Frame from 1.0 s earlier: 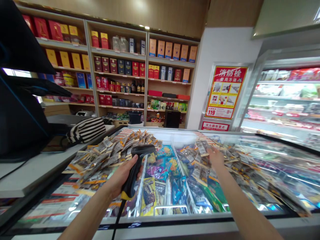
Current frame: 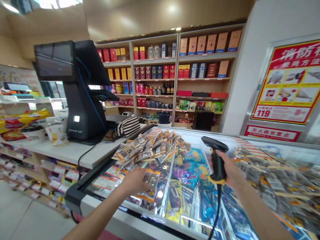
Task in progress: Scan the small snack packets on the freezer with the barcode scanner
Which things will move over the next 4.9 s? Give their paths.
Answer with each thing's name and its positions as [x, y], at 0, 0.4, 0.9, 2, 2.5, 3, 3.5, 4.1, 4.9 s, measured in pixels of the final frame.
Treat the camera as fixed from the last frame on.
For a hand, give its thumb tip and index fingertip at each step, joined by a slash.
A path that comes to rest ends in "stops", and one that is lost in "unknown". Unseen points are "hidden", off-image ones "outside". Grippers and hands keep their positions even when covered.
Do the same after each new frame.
black and yellow barcode scanner: [218, 160] [216, 162] [212, 174] [273, 168] [257, 167] [237, 173] [233, 176] [276, 170] [240, 172]
small clear snack packet with orange edges: [150, 180] [166, 161] [178, 154] [226, 164] [229, 163] hidden hidden hidden hidden
left hand: [148, 187]/[148, 175] [164, 167]/[164, 162] [176, 152]/[177, 149] [220, 161]/[213, 156] [196, 155]/[193, 153] [188, 155]/[186, 153] [187, 153]/[187, 148] unknown
right hand: [214, 153]/[212, 156] [215, 153]/[210, 157] [206, 160]/[201, 165] [271, 158]/[266, 159] [255, 156]/[248, 156] [235, 159]/[226, 160] [229, 162]/[223, 171] [274, 157]/[270, 161] [236, 160]/[233, 165]

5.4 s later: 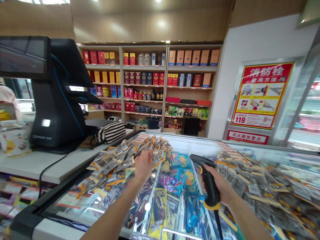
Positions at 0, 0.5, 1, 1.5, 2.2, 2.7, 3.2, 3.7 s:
black and yellow barcode scanner: [209, 181] [202, 180] [201, 181] [204, 184] [242, 171] [232, 172] [208, 180] [206, 182]
small clear snack packet with orange edges: [154, 157] [154, 158] [159, 154] [164, 155] [201, 168] hidden hidden hidden
left hand: [150, 158]/[152, 155] [151, 160]/[149, 159] [156, 160]/[155, 157] [163, 160]/[163, 158] [200, 172]/[197, 167] [181, 165]/[176, 157] [167, 169]/[165, 161] [166, 158]/[165, 158]
right hand: [204, 167]/[203, 174] [198, 165]/[194, 171] [199, 165]/[193, 172] [200, 167]/[195, 173] [240, 162]/[236, 164] [230, 162]/[227, 165] [205, 165]/[202, 172] [202, 166]/[198, 174]

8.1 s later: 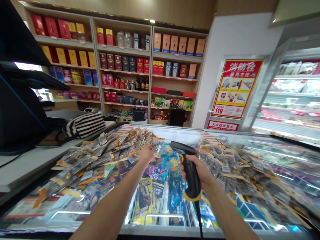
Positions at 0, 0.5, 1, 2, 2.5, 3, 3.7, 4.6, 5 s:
black and yellow barcode scanner: [190, 171] [212, 158] [206, 159] [185, 171] [186, 171] [211, 157] [203, 160] [176, 170] [175, 174]
small clear snack packet with orange edges: hidden hidden hidden [151, 153] [155, 150] [170, 155] hidden hidden hidden
right hand: [188, 155]/[184, 161] [211, 148]/[209, 153] [205, 150]/[203, 154] [182, 157]/[178, 161] [184, 156]/[179, 162] [210, 148]/[208, 153] [203, 150]/[200, 154] [174, 157]/[171, 162] [173, 158]/[168, 165]

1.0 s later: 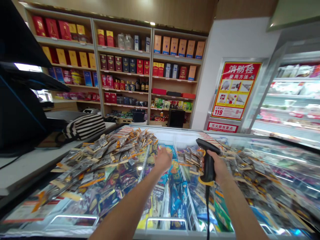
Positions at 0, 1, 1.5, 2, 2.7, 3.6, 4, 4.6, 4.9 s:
black and yellow barcode scanner: [208, 161] [187, 173] [189, 174] [212, 160] [205, 162] [178, 173] [177, 177] [186, 171] [214, 161]
small clear snack packet with orange edges: hidden [152, 155] [156, 151] [171, 157] hidden hidden hidden hidden hidden
small clear snack packet with orange edges: hidden hidden hidden hidden hidden [139, 163] [141, 161] [147, 155] [176, 168]
left hand: [170, 154]/[166, 148] [149, 155]/[147, 154] [157, 152]/[157, 151] [171, 155]/[169, 152] [157, 153]/[150, 147] [139, 166]/[133, 158] [138, 153]/[138, 143] [142, 148]/[141, 138] [171, 155]/[170, 152]
right hand: [207, 152]/[205, 156] [184, 159]/[180, 164] [186, 158]/[181, 164] [211, 151]/[209, 155] [205, 152]/[202, 156] [176, 159]/[173, 164] [175, 160]/[169, 167] [186, 156]/[179, 160] [214, 153]/[209, 157]

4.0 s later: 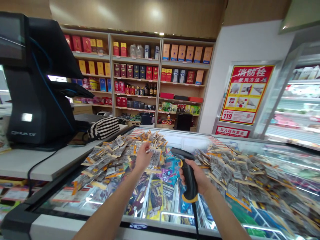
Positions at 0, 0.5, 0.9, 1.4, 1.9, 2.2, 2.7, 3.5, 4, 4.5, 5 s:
black and yellow barcode scanner: [188, 175] [197, 169] [223, 163] [219, 164] [191, 177] [187, 180] [191, 178] [232, 171] [255, 179] [255, 177] [177, 155]
small clear snack packet with orange edges: [154, 160] [159, 154] [186, 168] [200, 182] hidden hidden hidden [201, 193] [205, 183] [207, 172] hidden
small clear snack packet with orange edges: hidden hidden [154, 163] [154, 163] [154, 162] [154, 159] [154, 156] hidden hidden hidden hidden
left hand: [151, 152]/[151, 143] [154, 148]/[153, 139] [181, 155]/[179, 153] [193, 163]/[186, 157] [156, 165]/[150, 158] [151, 161]/[147, 152] [152, 157]/[147, 149] [202, 182]/[189, 166] [209, 174]/[199, 158] [215, 161]/[205, 149] [173, 150]/[181, 154]
right hand: [186, 160]/[181, 166] [196, 156]/[190, 160] [223, 155]/[219, 158] [220, 156]/[214, 159] [188, 162]/[184, 169] [185, 165]/[180, 174] [190, 161]/[185, 169] [229, 159]/[227, 164] [250, 165]/[247, 170] [252, 164]/[248, 170] [174, 147]/[173, 150]

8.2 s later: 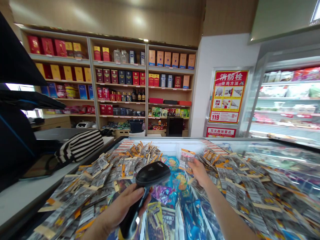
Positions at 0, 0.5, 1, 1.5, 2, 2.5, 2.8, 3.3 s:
black and yellow barcode scanner: [142, 195] [134, 197] [104, 203] outside outside outside [74, 236] [109, 219]
small clear snack packet with orange edges: [186, 160] [182, 162] [202, 161] hidden hidden hidden hidden hidden
small clear snack packet with orange edges: hidden hidden hidden hidden [61, 211] [114, 193] [169, 174] [178, 168]
left hand: [144, 190]/[148, 195] [139, 181]/[147, 187] [114, 185]/[120, 194] [38, 214]/[47, 223] outside [49, 229]/[72, 227] [88, 208]/[98, 218] [121, 197]/[124, 211]
right hand: [188, 163]/[186, 158] [184, 165]/[182, 161] [205, 162]/[204, 160] [139, 182]/[140, 168] [51, 221]/[63, 202] [118, 187]/[113, 181] [170, 173]/[175, 183] [185, 161]/[183, 163]

